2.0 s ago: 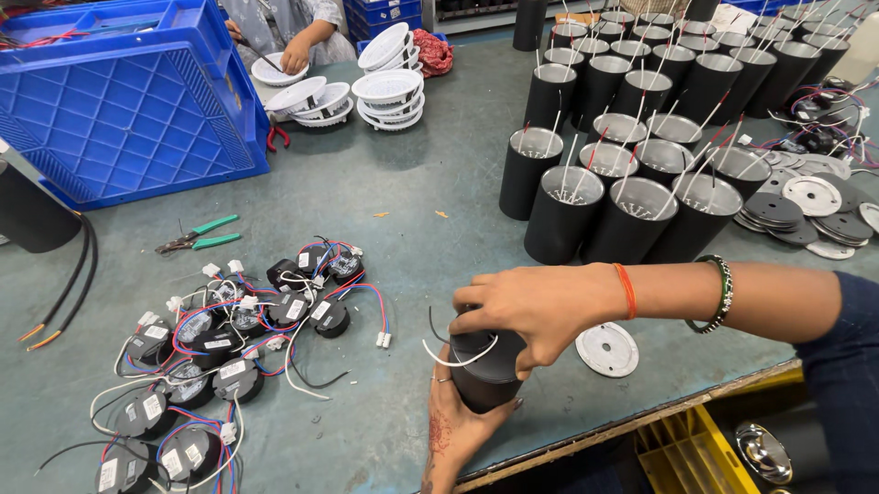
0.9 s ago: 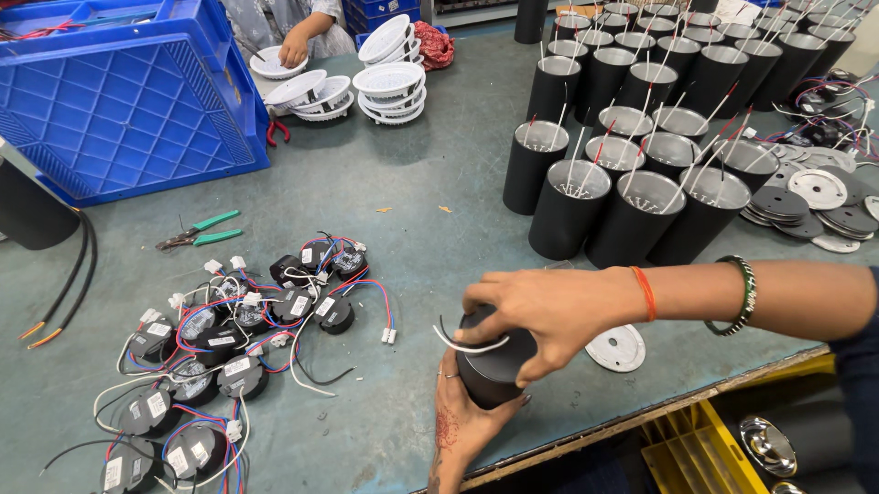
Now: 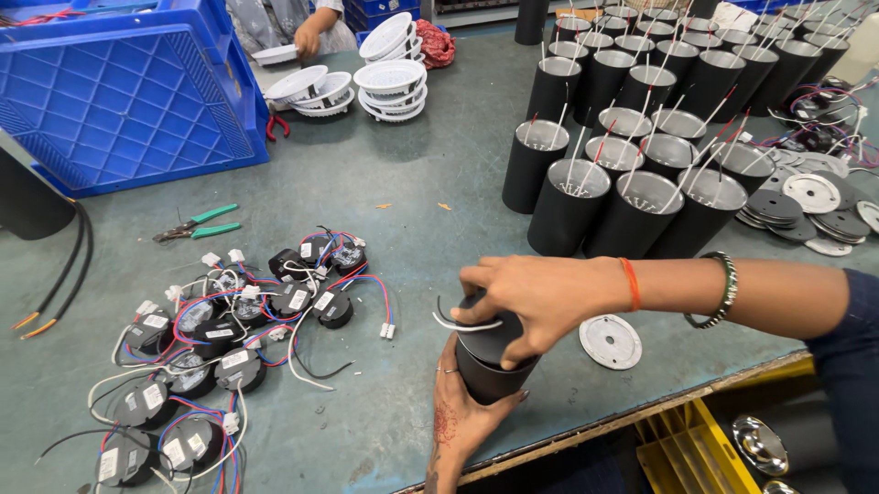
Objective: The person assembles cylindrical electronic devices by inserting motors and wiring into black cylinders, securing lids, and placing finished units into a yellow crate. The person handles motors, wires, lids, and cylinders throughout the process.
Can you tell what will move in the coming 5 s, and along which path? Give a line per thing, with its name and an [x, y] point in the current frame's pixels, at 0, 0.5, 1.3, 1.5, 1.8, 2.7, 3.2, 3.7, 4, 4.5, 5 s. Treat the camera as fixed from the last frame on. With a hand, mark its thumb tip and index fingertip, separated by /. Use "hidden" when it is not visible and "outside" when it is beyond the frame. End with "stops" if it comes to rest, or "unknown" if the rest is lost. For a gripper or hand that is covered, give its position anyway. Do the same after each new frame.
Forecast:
left hand: [523, 397]/[455, 331] [526, 397]/[458, 327] [525, 400]/[455, 334] [524, 399]/[455, 334] [527, 397]/[463, 329] [524, 395]/[458, 328] [524, 392]/[456, 328] [523, 391]/[457, 328] [523, 392]/[457, 328] [525, 395]/[457, 328] [546, 370]/[464, 310]
right hand: [517, 367]/[458, 322] [520, 375]/[466, 321] [543, 367]/[462, 332] [543, 368]/[459, 339] [532, 371]/[463, 326] [547, 365]/[462, 319] [551, 361]/[461, 327] [546, 348]/[456, 331] [545, 351]/[457, 333] [523, 368]/[477, 308] [494, 369]/[505, 306]

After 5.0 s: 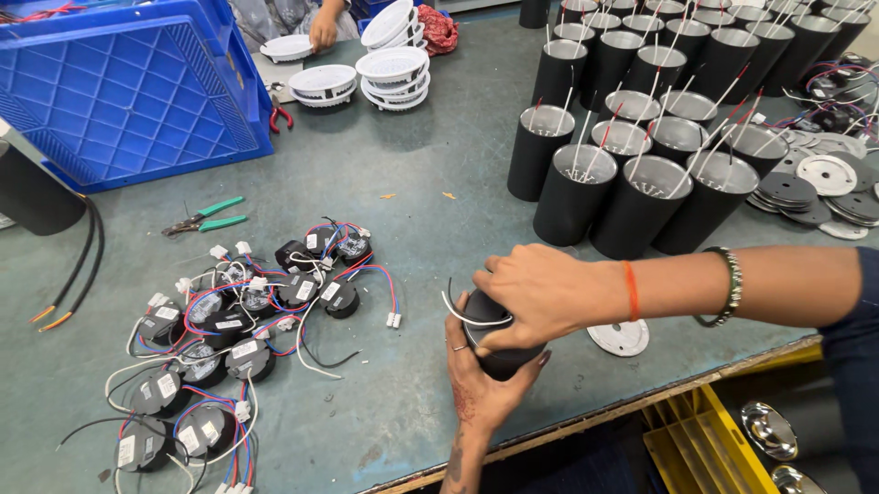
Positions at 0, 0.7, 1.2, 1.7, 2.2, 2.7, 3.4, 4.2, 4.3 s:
flat silver bar tool: hidden hidden hidden [528, 271] [540, 236] [501, 299] [501, 305] [517, 315] [517, 317]
left hand: [545, 354]/[464, 295] [546, 353]/[462, 293] [548, 353]/[469, 291] [551, 360]/[471, 299] [544, 362]/[470, 312] stops
right hand: [494, 353]/[505, 291] [503, 356]/[526, 288] [523, 359]/[508, 287] [535, 282]/[533, 261] [546, 253]/[531, 246] [504, 323]/[492, 302] [491, 327]/[482, 297] [536, 310]/[482, 318] [542, 317]/[485, 317]

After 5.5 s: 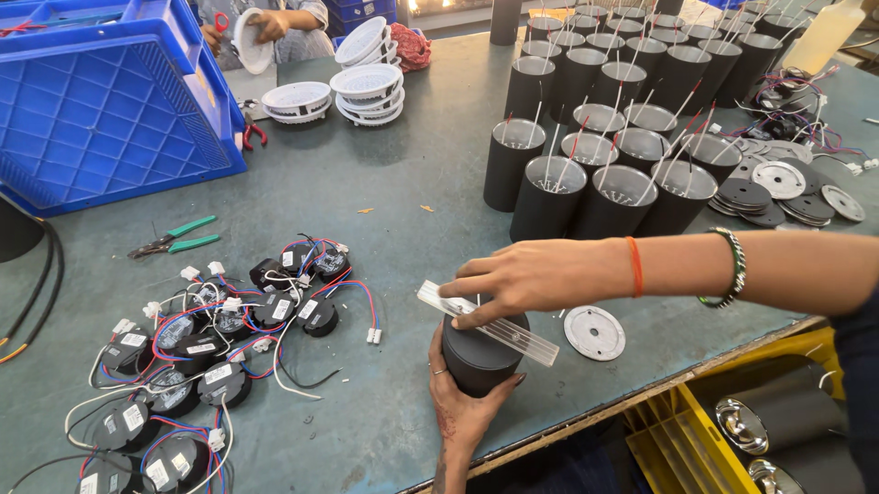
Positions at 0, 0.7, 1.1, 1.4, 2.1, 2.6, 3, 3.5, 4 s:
black round lid: [485, 336] [487, 331] [486, 336] [489, 343] [494, 341] [485, 339] [485, 337] [486, 326] [487, 315]
flat silver bar tool: [488, 324] [487, 337] [477, 338] [481, 333] [472, 329] [453, 340] [483, 406] [469, 401] [474, 403]
left hand: [522, 377]/[442, 322] [521, 377]/[448, 320] [519, 383]/[454, 328] [524, 384]/[448, 327] [525, 382]/[455, 324] [523, 380]/[452, 327] [524, 385]/[460, 333] [529, 365]/[463, 311] [520, 339]/[465, 292]
right hand: [513, 308]/[457, 321] [511, 344]/[490, 297] [491, 357]/[492, 315] [502, 350]/[476, 336] [499, 372]/[470, 370] [484, 361]/[452, 322] [507, 391]/[464, 377] [493, 375]/[475, 367] [505, 366]/[475, 363]

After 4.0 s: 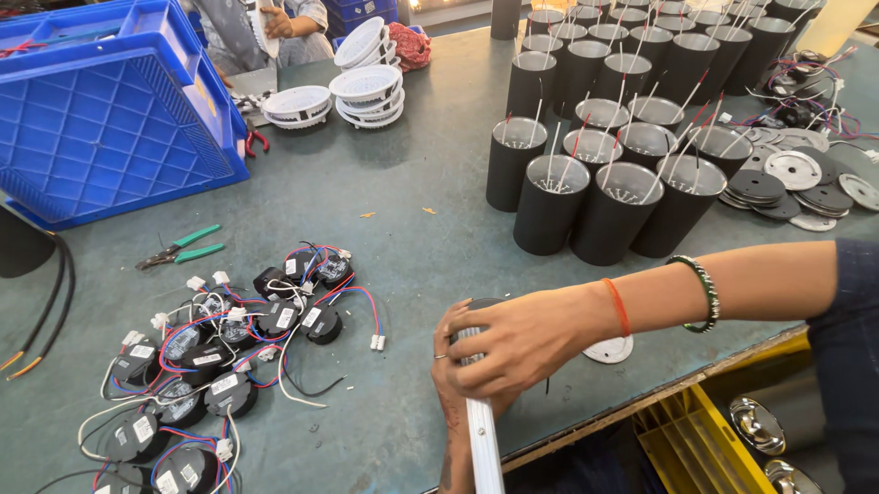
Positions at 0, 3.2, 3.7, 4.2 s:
black cylinder housing: [483, 360] [806, 361] stops
flat silver bar tool: [479, 412] [510, 270] stops
black cylinder housing: [551, 204] [551, 204] [558, 195] [567, 237]
right hand: [505, 382]/[473, 380] [855, 270]/[875, 257] [587, 214]/[592, 176] [589, 271]/[597, 238]

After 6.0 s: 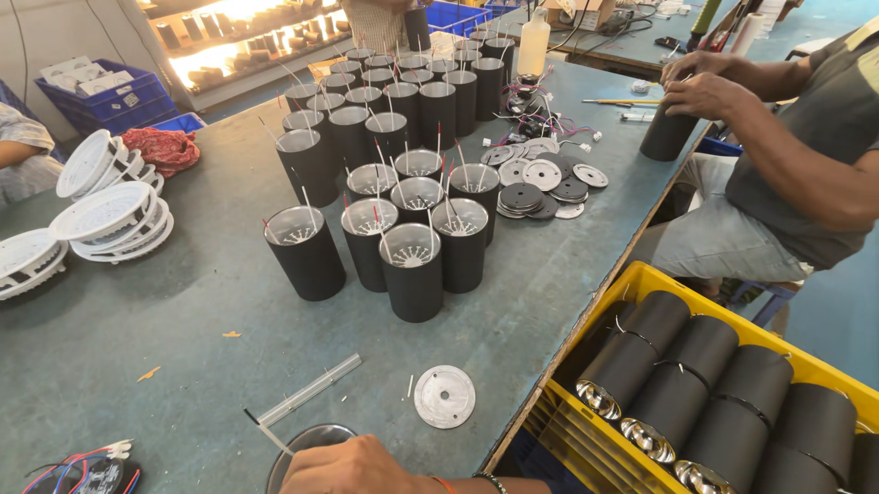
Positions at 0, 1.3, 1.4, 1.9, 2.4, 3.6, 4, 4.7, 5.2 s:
right hand: outside outside outside outside outside outside [323, 474]/[314, 438] outside outside

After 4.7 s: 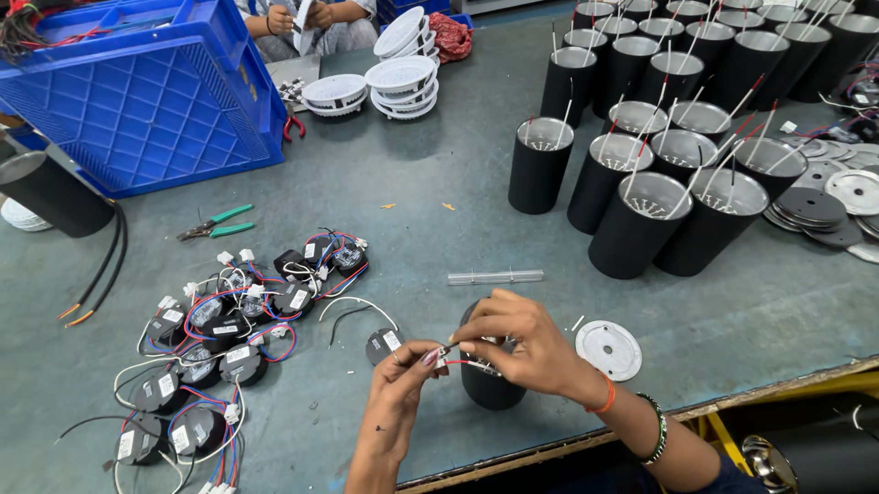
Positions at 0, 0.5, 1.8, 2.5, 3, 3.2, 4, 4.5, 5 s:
round black motor with wires: [386, 346] [386, 346] [386, 346] [386, 346] [387, 362] [429, 400] [653, 374] [588, 340] [495, 346]
left hand: [430, 358]/[443, 353] [430, 355]/[441, 353] [445, 353]/[454, 356] [407, 345]/[417, 315] [397, 375]/[386, 335] [408, 402]/[413, 357] [512, 349]/[536, 333] [520, 357]/[504, 300] [477, 361]/[468, 308]
right hand: [465, 348]/[459, 341] [471, 348]/[466, 342] [481, 347]/[479, 344] [484, 324]/[474, 314] [551, 359]/[541, 354] [496, 446]/[499, 410] [693, 414]/[646, 323] [587, 386]/[586, 317] [503, 376]/[493, 344]

